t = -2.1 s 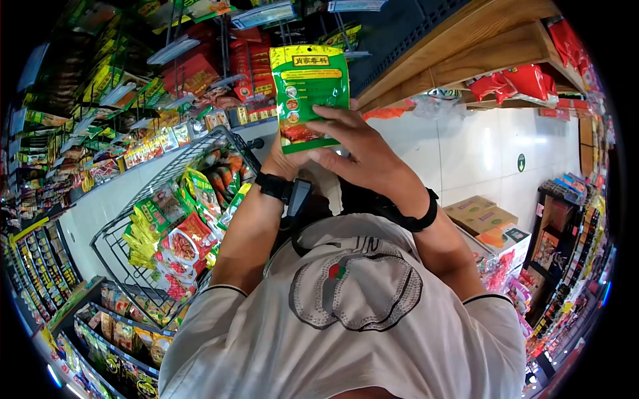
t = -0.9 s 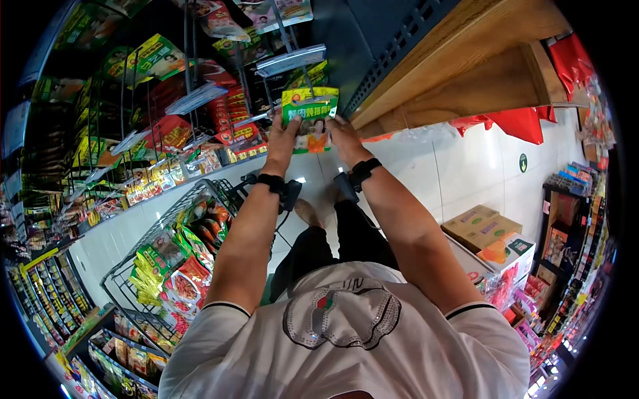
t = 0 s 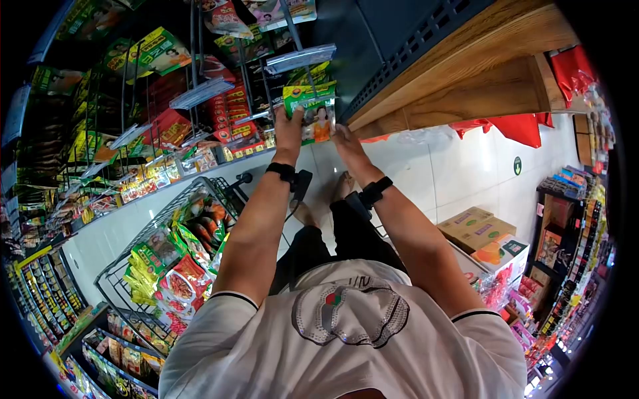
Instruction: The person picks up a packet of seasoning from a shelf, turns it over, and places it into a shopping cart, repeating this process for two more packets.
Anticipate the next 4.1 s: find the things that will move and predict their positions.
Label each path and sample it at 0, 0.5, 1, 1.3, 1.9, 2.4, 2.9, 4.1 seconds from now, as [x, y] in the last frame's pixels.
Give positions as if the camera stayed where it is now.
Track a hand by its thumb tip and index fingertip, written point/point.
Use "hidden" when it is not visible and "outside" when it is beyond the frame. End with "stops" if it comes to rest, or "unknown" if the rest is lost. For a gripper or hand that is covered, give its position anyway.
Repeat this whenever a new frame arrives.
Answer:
green and yellow seasoning packet: [310, 113] [313, 110] [316, 101] [312, 91] [316, 85] stops
green and yellow seasoning packet: hidden hidden hidden hidden [223, 268] [228, 264] [225, 253] [184, 264]
left hand: [301, 108]/[300, 106] [301, 103]/[297, 99] [299, 95]/[298, 98] [297, 96]/[289, 91] [222, 221]/[221, 216] [228, 243]/[223, 236] [206, 238]/[201, 233] [167, 254]/[172, 250]
right hand: [331, 133]/[330, 127] [331, 129]/[326, 125] [336, 124]/[329, 121] [334, 139]/[331, 134] [284, 188]/[282, 190] [259, 211]/[259, 212] [263, 219]/[264, 219] [233, 232]/[233, 222]

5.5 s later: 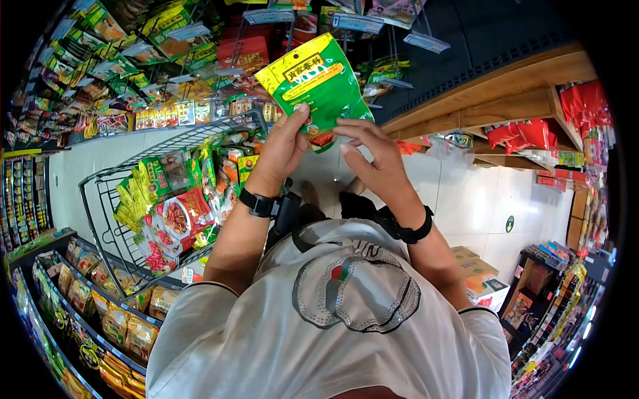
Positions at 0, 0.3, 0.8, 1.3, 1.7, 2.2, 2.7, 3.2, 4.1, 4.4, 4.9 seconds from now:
green and yellow seasoning packet: [316, 92] [307, 98] [310, 102] [330, 103] [339, 103] [345, 105] [339, 105] [336, 104] [334, 96] [362, 107] [375, 116]
left hand: [302, 106]/[315, 101] [293, 109]/[309, 101] [294, 115]/[307, 107] [313, 115]/[325, 111] [321, 116]/[331, 110] [329, 116]/[340, 110] [317, 103]/[333, 97] [313, 98]/[333, 95] [320, 100]/[337, 98] [354, 129]/[351, 111] [344, 106]/[344, 102]
right hand: [344, 149]/[339, 130] [359, 137]/[353, 124] [363, 135]/[357, 123] [379, 139]/[373, 126] [385, 141]/[380, 128] [392, 140]/[386, 129] [408, 134]/[399, 125] [400, 131]/[392, 122] [358, 128]/[360, 106] [372, 127]/[365, 119] [394, 129]/[386, 124]

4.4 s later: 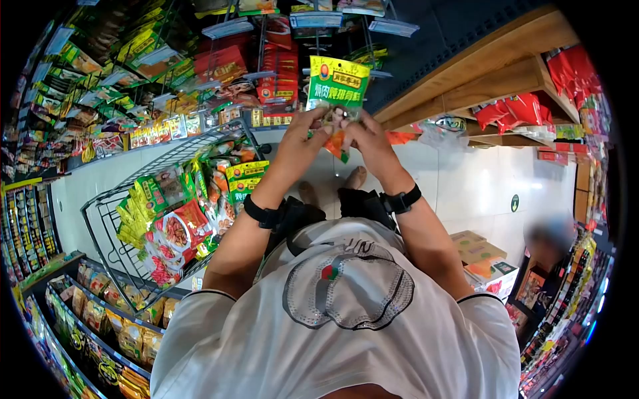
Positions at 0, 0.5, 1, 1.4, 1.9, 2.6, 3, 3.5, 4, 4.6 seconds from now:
green and yellow seasoning packet: [334, 105] [350, 111] [349, 124] [354, 121] [354, 98] [360, 88] [357, 80] [359, 71] stops
green and yellow seasoning packet: hidden hidden hidden hidden hidden hidden hidden [194, 177] [189, 188] [159, 188]
left hand: [326, 128]/[323, 110] [313, 107]/[315, 102] [342, 100]/[344, 102] [351, 100]/[352, 101] [350, 82]/[349, 80] [356, 73]/[353, 73] [352, 72]/[348, 73] [300, 123]/[303, 124] [210, 191]/[191, 189] [159, 199]/[162, 194]
right hand: [344, 124]/[338, 117] [371, 122]/[362, 118] [371, 131]/[358, 127] [372, 128]/[364, 124] [372, 114]/[368, 112] [376, 105]/[373, 104] [376, 117]/[372, 114] [347, 131]/[339, 133] [298, 138]/[293, 143] [302, 152]/[297, 149]

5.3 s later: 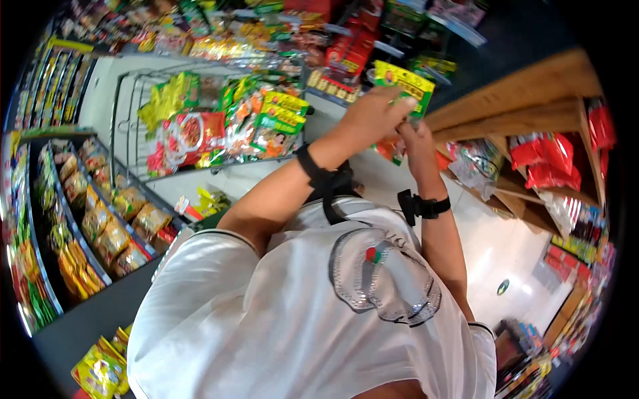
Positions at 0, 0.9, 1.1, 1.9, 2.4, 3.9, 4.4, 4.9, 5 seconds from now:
green and yellow seasoning packet: [399, 105] [438, 118] [438, 117] [413, 110] [405, 115] [421, 82] stops
left hand: [409, 104]/[400, 95] [416, 107]/[412, 90] [425, 119]/[421, 110] [410, 101]/[413, 116] [412, 87]/[411, 92] [422, 64]/[422, 68] [424, 61]/[426, 68] [424, 65]/[426, 70] [420, 73]/[426, 67]
right hand: [399, 125]/[396, 115] [447, 131]/[439, 126] [441, 128]/[434, 122] [423, 126]/[423, 113] [423, 113]/[413, 112] [427, 132]/[424, 131] stops

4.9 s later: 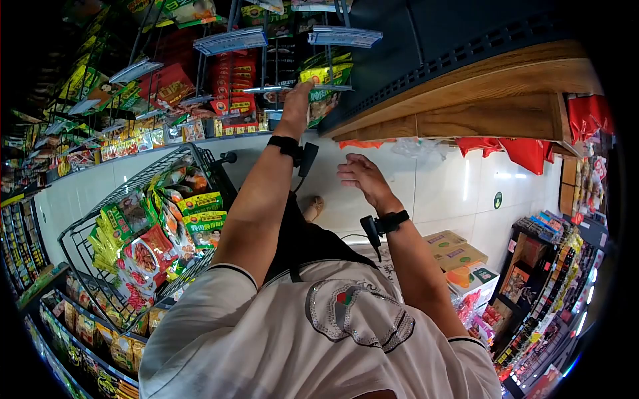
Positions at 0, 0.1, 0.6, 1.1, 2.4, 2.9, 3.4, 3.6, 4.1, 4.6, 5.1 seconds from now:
green and yellow seasoning packet: [323, 97] [322, 96] [324, 83] stops
green and yellow seasoning packet: hidden hidden hidden [169, 225] [246, 206] [296, 187] [310, 186] [301, 197] [275, 220] [307, 178] [315, 118]
left hand: [313, 83]/[318, 84] [313, 93]/[317, 81] [298, 123]/[298, 122] [186, 231]/[176, 227] [210, 208]/[214, 205] [257, 187]/[262, 183] [294, 200]/[271, 174] [284, 210]/[291, 187] [260, 216]/[313, 207] [292, 172]/[295, 170] [304, 110]/[306, 108]
right hand: [349, 163]/[346, 158] [350, 163]/[347, 158] [350, 161]/[342, 158] [325, 178]/[316, 179] [280, 216]/[274, 206] [326, 198]/[323, 196] [337, 203]/[332, 194] [325, 226]/[316, 204] [299, 281]/[284, 262] [332, 188]/[328, 187] [336, 143]/[335, 135]

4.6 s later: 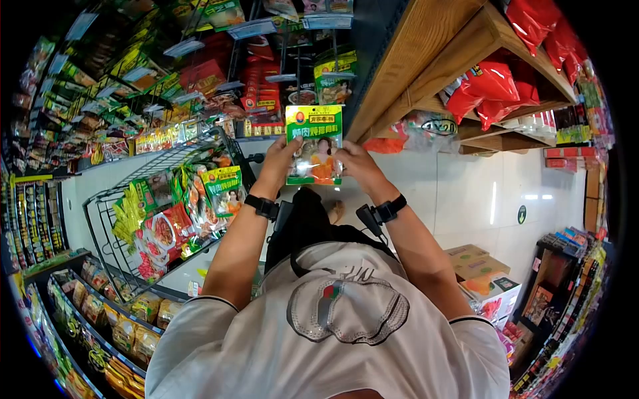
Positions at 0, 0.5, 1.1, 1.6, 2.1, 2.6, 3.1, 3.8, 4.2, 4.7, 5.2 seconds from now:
green and yellow seasoning packet: [313, 145] [325, 109] [329, 95] [330, 92] [337, 82] [336, 90] stops
left hand: [299, 136]/[303, 137] [315, 96]/[318, 95] [319, 85]/[323, 86] [322, 85]/[325, 83] [320, 78]/[320, 79] [316, 71]/[321, 75] [317, 72]/[318, 76] [334, 47]/[334, 69] [335, 40]/[336, 58] [329, 28]/[337, 47] [331, 15]/[342, 38]
right hand: [334, 150]/[332, 152] [344, 123]/[345, 120] [340, 108]/[343, 103] [339, 82]/[337, 81] [338, 79]/[334, 80] [340, 85]/[337, 84] [345, 114]/[342, 113] [363, 133]/[356, 130] [367, 130]/[361, 127] [370, 124]/[363, 123] [378, 124]/[372, 122]

